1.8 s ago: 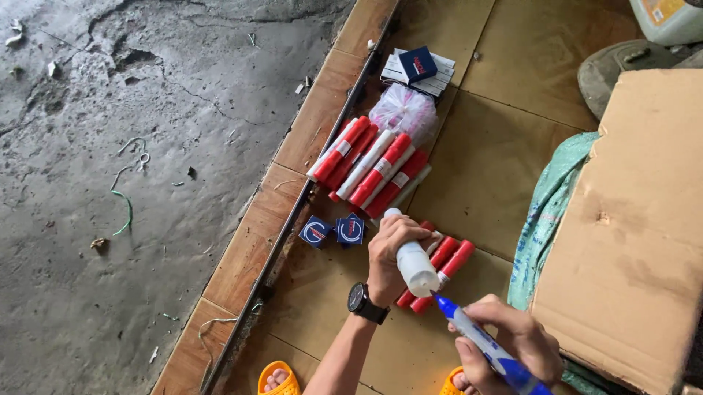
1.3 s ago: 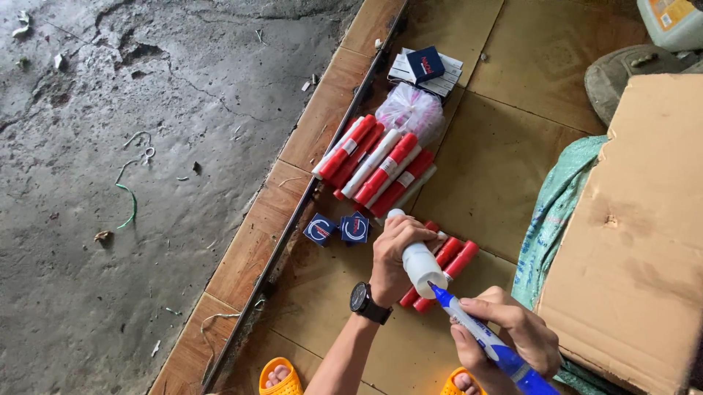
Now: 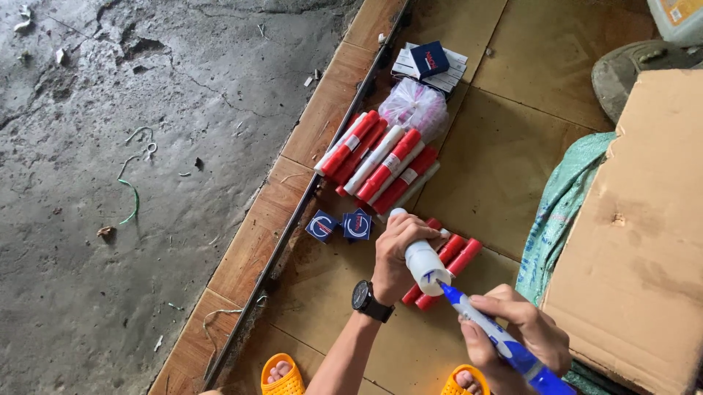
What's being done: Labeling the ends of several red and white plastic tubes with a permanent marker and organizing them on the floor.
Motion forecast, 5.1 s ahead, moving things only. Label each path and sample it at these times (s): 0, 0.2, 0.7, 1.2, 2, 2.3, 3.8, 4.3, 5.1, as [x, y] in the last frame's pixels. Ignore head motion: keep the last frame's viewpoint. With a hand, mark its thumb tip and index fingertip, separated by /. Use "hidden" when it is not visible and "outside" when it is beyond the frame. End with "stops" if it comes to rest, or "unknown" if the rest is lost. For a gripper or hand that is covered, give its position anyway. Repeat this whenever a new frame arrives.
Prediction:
blue permanent marker: [502, 340] [500, 338] [510, 338] [516, 342] [500, 342] [505, 342] [452, 322] [426, 339] [444, 291]
translucent plastic tube: [420, 257] [420, 257] [418, 256] [416, 255] [417, 252] [418, 252] [415, 212] [475, 147] [478, 164]
left hand: [445, 242]/[436, 235] [444, 242]/[435, 234] [443, 241]/[434, 234] [442, 241]/[433, 234] [441, 241]/[433, 232] [441, 241]/[432, 232] [411, 233]/[405, 218] [465, 175]/[467, 160] [404, 202]/[396, 203]
right hand: [465, 318]/[475, 298] [464, 317]/[475, 296] [472, 312]/[486, 296] [479, 318]/[490, 300] [459, 318]/[471, 300] [466, 314]/[478, 297] [436, 301]/[433, 292] [414, 328]/[412, 321] [427, 277]/[426, 271]

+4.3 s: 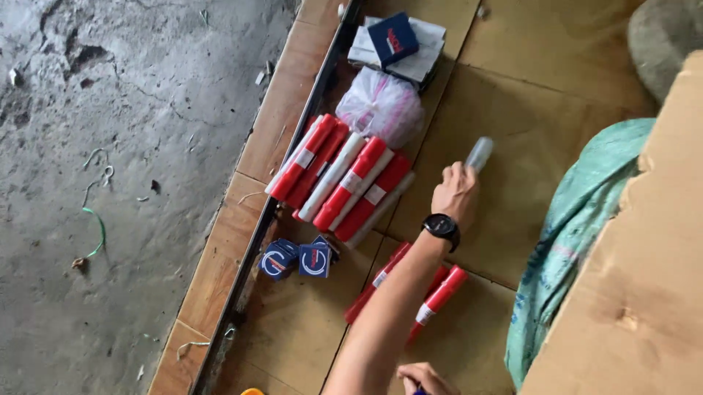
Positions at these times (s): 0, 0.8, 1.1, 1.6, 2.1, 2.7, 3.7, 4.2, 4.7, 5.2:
blue permanent marker: [418, 390] [413, 389] [488, 366] outside outside outside outside outside outside outside
translucent plastic tube: [472, 165] [474, 191] stops
red plastic tube: [372, 197] [385, 217] [407, 295] [376, 386] [355, 351] [375, 338] [374, 341] [393, 297] [394, 313] [388, 258]
left hand: [464, 193]/[466, 176] [384, 239]/[378, 236] [399, 337]/[389, 300] [375, 380]/[377, 365] [383, 354]/[369, 352] [392, 344]/[372, 326] [391, 359]/[380, 343] [403, 330]/[417, 321] [408, 331]/[413, 317] [396, 270]/[382, 257]
right hand: [407, 375]/[403, 369] [394, 366]/[391, 361] [451, 343]/[462, 297] outside outside outside outside outside outside outside

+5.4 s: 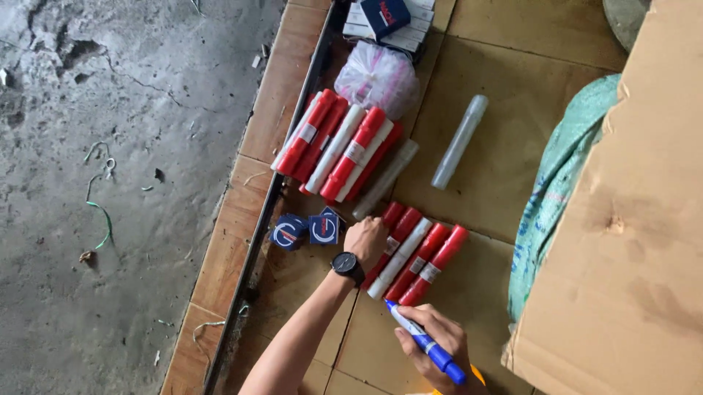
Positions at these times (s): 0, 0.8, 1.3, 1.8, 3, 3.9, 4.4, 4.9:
blue permanent marker: [425, 342] [444, 336] [496, 371] outside outside outside outside outside
translucent plastic tube: [386, 179] [368, 203] [375, 276] [389, 351] [378, 323] stops
left hand: [380, 231]/[375, 229] [352, 198]/[383, 218] [349, 253]/[400, 305] [420, 366]/[414, 332] [414, 313]/[408, 300] [410, 313]/[409, 298] [412, 309]/[407, 296] [412, 306]/[407, 294]
right hand: [396, 328]/[402, 308] [425, 325]/[419, 309] [447, 326]/[466, 302] outside/[432, 360] outside outside outside outside

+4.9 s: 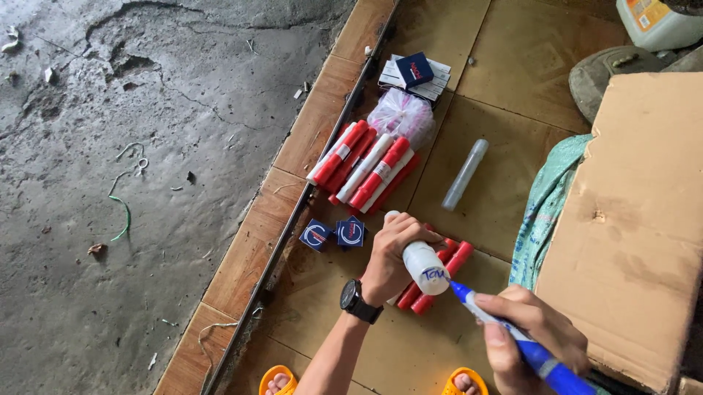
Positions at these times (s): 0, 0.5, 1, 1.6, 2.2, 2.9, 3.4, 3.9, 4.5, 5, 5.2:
blue permanent marker: [518, 340] [503, 343] [516, 343] [513, 345] [465, 359] [424, 316] [435, 278] [461, 305] [516, 283] [537, 300] [535, 342]
translucent plastic tube: [418, 258] [419, 256] [417, 255] [415, 253] [416, 229] [444, 158] [452, 166] stops
red plastic tube: [379, 171] [379, 171] [379, 171] [379, 171] [379, 171] [379, 171] [366, 168] [402, 181] [456, 276] [447, 280] [424, 268]
left hand: [440, 257]/[439, 243] [439, 254]/[437, 241] [438, 255]/[435, 240] [439, 253]/[433, 239] [428, 243]/[423, 230] [433, 177]/[430, 167] [357, 191]/[347, 177] [403, 211]/[396, 204] [452, 270]/[439, 246] [477, 292]/[442, 254] [449, 259]/[429, 256]
right hand: [493, 319]/[486, 298] [477, 326]/[470, 300] [487, 327]/[478, 299] [480, 323]/[473, 302] [442, 352]/[439, 337] [409, 306]/[412, 297] [421, 267]/[424, 259] [432, 279]/[424, 270] [449, 298]/[492, 258] [457, 308]/[522, 277] [521, 340]/[555, 306]

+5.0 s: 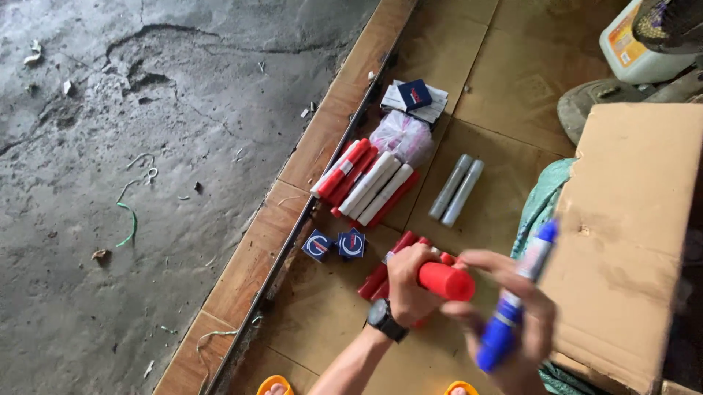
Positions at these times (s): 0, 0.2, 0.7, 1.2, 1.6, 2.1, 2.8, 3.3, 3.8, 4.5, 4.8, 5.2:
blue permanent marker: [516, 296] [515, 334] [490, 344] [491, 350] [503, 352] [423, 346] [457, 332] [461, 328] [438, 313] [558, 241] [496, 271] [523, 314]
red plastic tube: [437, 278] [417, 270] [413, 270] [410, 269] [406, 261] [404, 209] [427, 275] [439, 288] stops
white plastic tube: [366, 183] [366, 183] [366, 183] [366, 183] [366, 183] [366, 183] [366, 183] [366, 183] [358, 173] [465, 223] [445, 248] [420, 239]
left hand: [466, 294]/[435, 259] [441, 264]/[423, 262] [431, 258]/[414, 256] [428, 254]/[413, 256] [424, 250]/[408, 254] [402, 226]/[398, 210] [419, 302]/[409, 292] [402, 245]/[399, 244] [347, 196]/[339, 190] [416, 244]/[420, 221] [443, 254]/[443, 221] [437, 249]/[422, 212]
right hand: [447, 305]/[503, 275] [503, 334]/[532, 301] [464, 328]/[470, 303] [465, 330]/[468, 312] [483, 333]/[485, 315] [405, 337]/[411, 319] [442, 329]/[454, 314] [445, 324]/[454, 307] [419, 307]/[427, 291] [512, 235]/[550, 210] [452, 269]/[483, 246] [515, 335]/[518, 285]

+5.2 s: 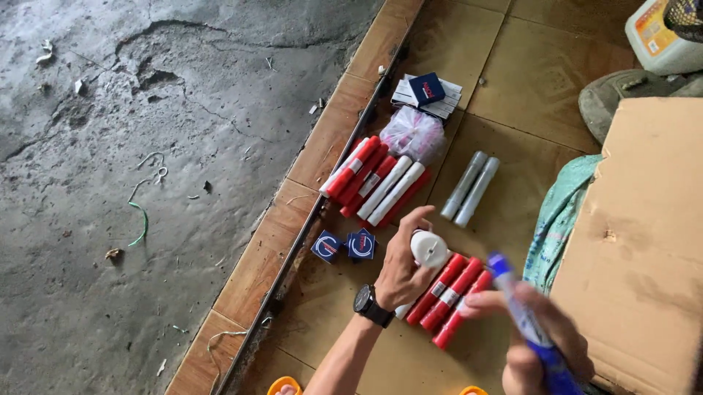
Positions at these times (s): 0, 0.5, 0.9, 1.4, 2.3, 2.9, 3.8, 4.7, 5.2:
blue permanent marker: [531, 327] [508, 344] [496, 337] [507, 338] [517, 316] [459, 317] [512, 288] [541, 368] [518, 361]
white plastic tube: [426, 245] [432, 249] [437, 252] [434, 251] [418, 241] [419, 275] [416, 294] stops
white plastic tube: [395, 194] [395, 194] [395, 194] [395, 194] [395, 194] [395, 194] [429, 190] [450, 272] [450, 276]
left hand: [445, 253]/[429, 215] [447, 257]/[443, 239] [450, 253]/[445, 238] [447, 253]/[444, 238] [426, 252]/[413, 242] [427, 266]/[413, 255] [418, 219]/[406, 210] [474, 273]/[465, 265] [471, 271]/[462, 269]
right hand: [522, 348]/[526, 296] [483, 328]/[493, 306] [470, 322]/[478, 300] [479, 317]/[486, 299] [494, 314]/[504, 288] [439, 316]/[444, 303] [486, 278]/[500, 256] [529, 356]/[536, 324] [489, 346]/[493, 318]

